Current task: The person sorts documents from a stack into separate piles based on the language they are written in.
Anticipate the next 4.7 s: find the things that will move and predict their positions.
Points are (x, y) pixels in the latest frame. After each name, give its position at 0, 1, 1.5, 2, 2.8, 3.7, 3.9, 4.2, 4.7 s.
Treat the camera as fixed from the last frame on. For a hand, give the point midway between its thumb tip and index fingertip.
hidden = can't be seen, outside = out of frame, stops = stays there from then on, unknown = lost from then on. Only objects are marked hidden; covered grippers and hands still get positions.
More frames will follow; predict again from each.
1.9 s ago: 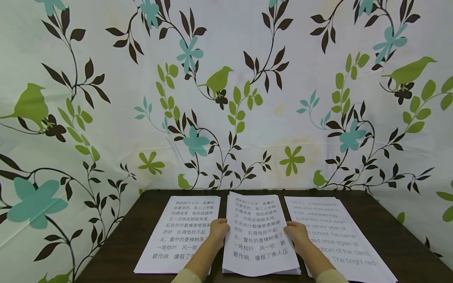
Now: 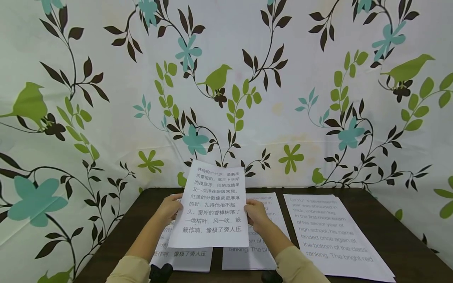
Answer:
white sheet with Chinese text: (213, 202) (186, 208) (182, 217) (184, 224) (185, 229) stops
left hand: (180, 204) (153, 211) (149, 218) (151, 225) (151, 223) (177, 212) (185, 211) (199, 210) (216, 215)
right hand: (242, 207) (215, 214) (209, 222) (206, 230) (214, 230) (242, 217) (250, 215) (263, 213) (279, 214)

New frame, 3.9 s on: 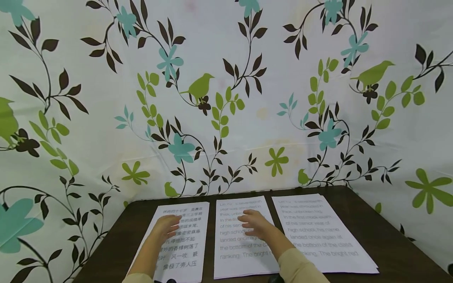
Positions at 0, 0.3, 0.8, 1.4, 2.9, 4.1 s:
white sheet with English text: (248, 234) (248, 234) (248, 234) (247, 234) (250, 227) (288, 205)
left hand: (173, 221) (187, 219) (205, 222) (214, 227) (216, 229) (252, 207)
right hand: (239, 219) (251, 216) (267, 216) (273, 225) (277, 226) (317, 207)

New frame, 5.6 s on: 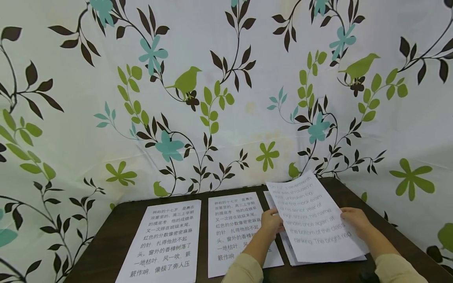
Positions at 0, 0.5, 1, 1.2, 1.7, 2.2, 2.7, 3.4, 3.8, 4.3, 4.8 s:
left hand: (281, 218) (282, 227) (274, 223) (267, 220) (252, 214) (229, 212) (210, 217) (205, 224) (205, 224) (209, 234) (204, 230)
right hand: (345, 217) (342, 221) (349, 221) (349, 217) (320, 199) (292, 197) (274, 205) (268, 222) (269, 220) (266, 230) (265, 225)

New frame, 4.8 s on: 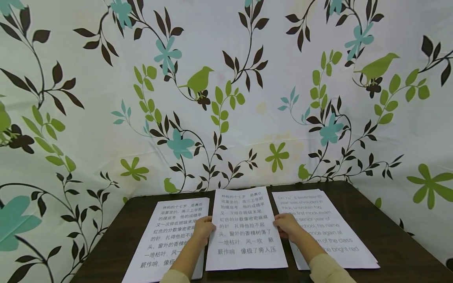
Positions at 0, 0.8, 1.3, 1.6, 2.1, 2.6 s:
white sheet with Chinese text: (244, 226) (218, 206) (196, 208) (185, 209) (176, 215) hidden
left hand: (212, 227) (184, 208) (162, 208) (151, 210) (141, 215) unknown
right hand: (272, 226) (246, 205) (224, 206) (214, 209) (205, 217) unknown

